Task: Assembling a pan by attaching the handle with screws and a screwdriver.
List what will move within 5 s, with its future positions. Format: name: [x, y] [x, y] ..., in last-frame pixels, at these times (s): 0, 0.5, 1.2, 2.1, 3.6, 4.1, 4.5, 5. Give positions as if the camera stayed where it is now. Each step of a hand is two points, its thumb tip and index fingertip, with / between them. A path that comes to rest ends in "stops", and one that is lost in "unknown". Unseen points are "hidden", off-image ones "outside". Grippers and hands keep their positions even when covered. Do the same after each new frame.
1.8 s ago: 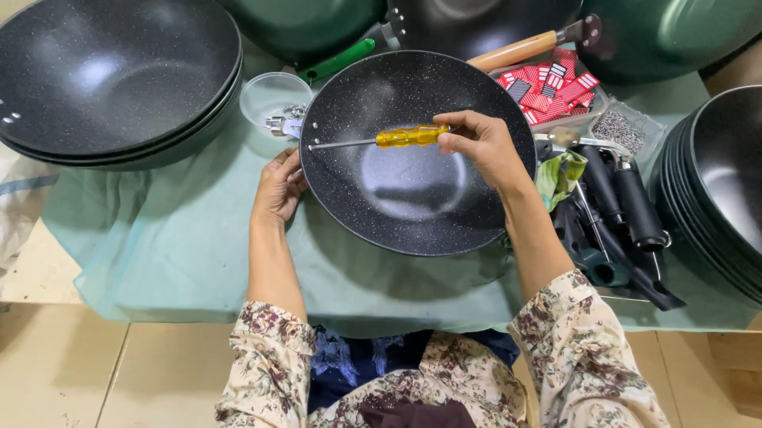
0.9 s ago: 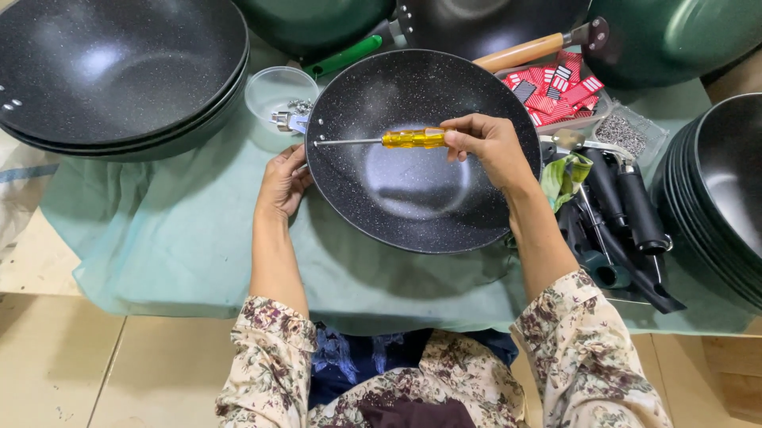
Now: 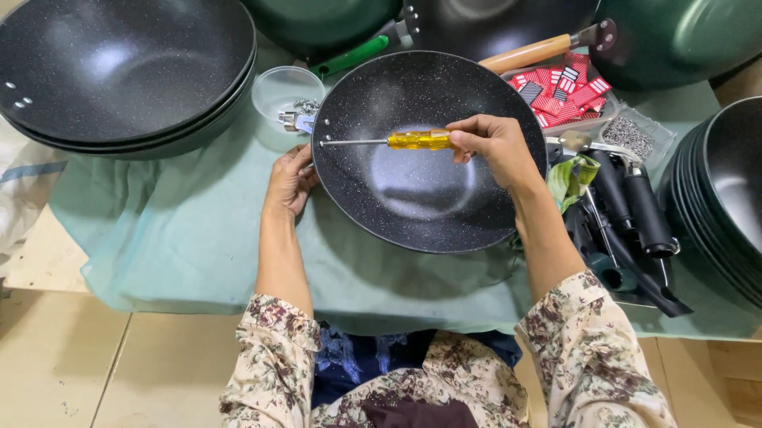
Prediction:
right hand: [448, 137]/[447, 128] [452, 138]/[451, 128] [458, 131]/[458, 122] [453, 136]/[454, 124] [457, 132]/[456, 121] [457, 130]/[456, 117] stops

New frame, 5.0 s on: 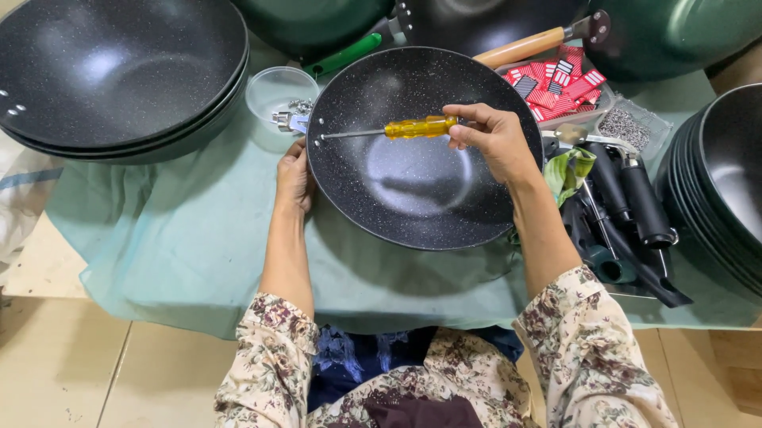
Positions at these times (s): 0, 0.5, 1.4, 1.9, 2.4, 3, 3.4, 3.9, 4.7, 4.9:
yellow-handled screwdriver: [406, 128] [407, 129] [406, 132] [404, 133] [406, 132] [406, 113] [401, 112] [403, 113] [406, 120] [408, 116]
right hand: [448, 132]/[448, 110] [448, 130]/[446, 113] [448, 126]/[446, 116] [446, 128]/[445, 116] [442, 129]/[442, 117] [451, 105]/[449, 95] [444, 104]/[443, 95] [447, 103]/[446, 94] [442, 120]/[441, 108] [443, 117]/[441, 103]

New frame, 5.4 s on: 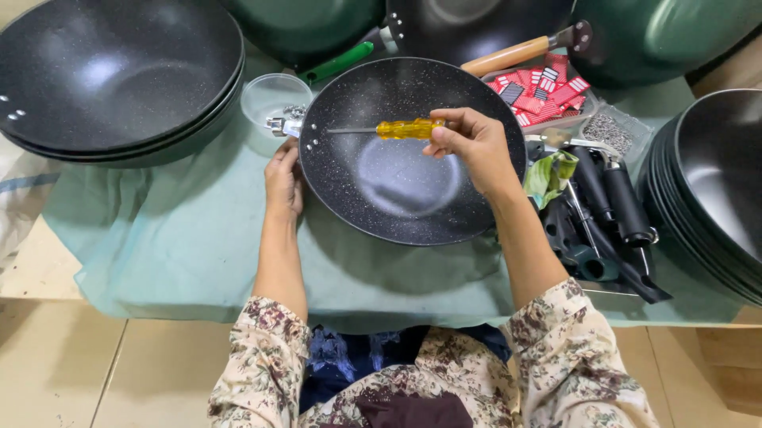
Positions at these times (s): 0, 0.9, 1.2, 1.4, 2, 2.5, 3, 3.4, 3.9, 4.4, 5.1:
black speckled wok with metal bracket: [412, 151] [413, 154] [413, 154] [413, 154] [413, 154] [411, 155] [407, 175] [376, 196] [359, 191] [358, 175] [369, 175]
yellow-handled screwdriver: [399, 130] [592, 323] [529, 311] [523, 302] [521, 289] [516, 272] stops
left hand: [302, 147]/[299, 143] [510, 288]/[520, 282] [517, 291]/[527, 281] [518, 290]/[522, 272] [512, 286]/[524, 261] [493, 246]/[497, 228] [403, 284]/[413, 282] [267, 252]/[274, 239] [324, 275]/[273, 245] [258, 191]/[253, 172] [324, 236]/[303, 221]
right hand: [432, 132]/[432, 114] [628, 373]/[650, 352] [527, 363]/[547, 345] [514, 348]/[531, 333] [510, 330]/[518, 319] [510, 292]/[512, 271] [545, 224]/[517, 206] [482, 272]/[477, 261] [377, 301]/[381, 295] [433, 258]/[436, 242] [373, 283]/[378, 272]

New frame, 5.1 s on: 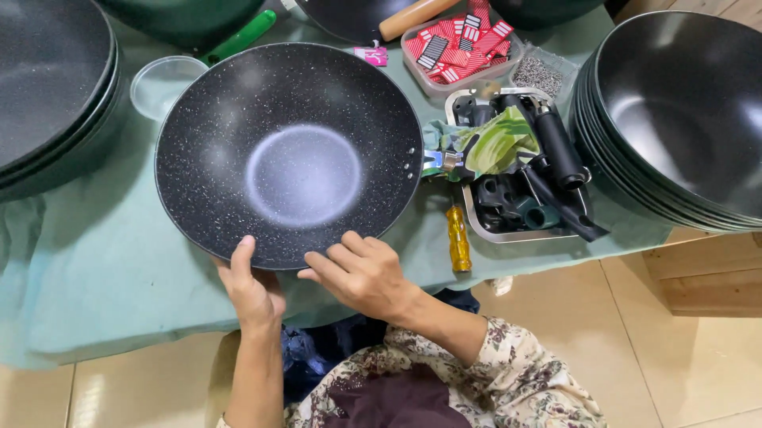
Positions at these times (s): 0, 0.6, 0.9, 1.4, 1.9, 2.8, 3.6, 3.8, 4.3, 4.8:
green patterned cloth: [493, 144] [493, 144] [493, 144] [486, 127] [473, 86] [468, 92] stops
black handle with metal bracket and ring: [557, 147] [557, 147] [557, 147] [557, 147] [557, 147] [563, 154] [543, 141] [544, 152] [520, 162] [520, 162]
left hand: [248, 230]/[222, 219] [343, 279]/[344, 282] [436, 228]/[430, 201] [466, 182]/[452, 143] [452, 180]/[446, 132] [455, 188]/[469, 173] [449, 183]/[468, 170] [453, 180]/[469, 174] [478, 180]/[469, 165] [465, 181]/[469, 164]
right hand: [303, 270]/[307, 258] [420, 194]/[411, 180] [449, 171]/[440, 160] [488, 142]/[485, 128] [475, 125]/[469, 103] [579, 181]/[583, 166] [553, 184]/[546, 164] [566, 198]/[563, 188] [502, 217]/[511, 202] [567, 185]/[574, 160]

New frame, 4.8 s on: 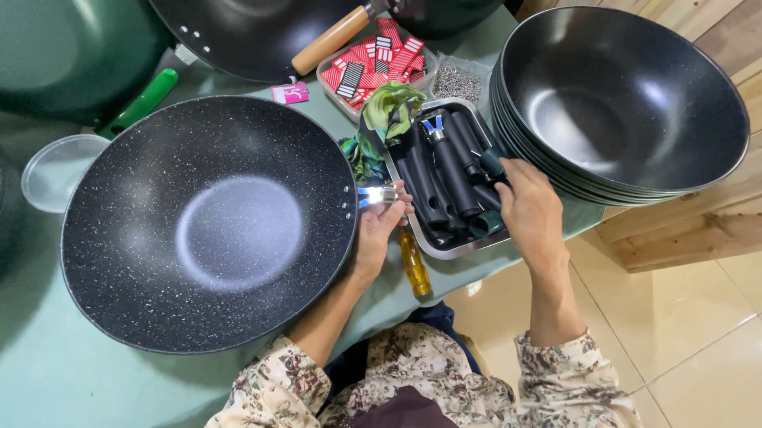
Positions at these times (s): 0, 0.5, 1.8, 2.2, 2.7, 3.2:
dark green handle with long metal rod: [492, 163] [477, 172] [486, 179] [500, 195] [425, 213] [324, 243]
left hand: [402, 203]/[403, 184] [369, 197]/[381, 174] [364, 191]/[377, 166] [367, 191]/[381, 168] [392, 230]/[391, 208] [33, 323]/outside
right hand: [499, 185]/[501, 160] [480, 187]/[494, 160] [487, 181]/[504, 179] [503, 192]/[521, 189] [419, 201]/[425, 191] [327, 234]/[329, 222]

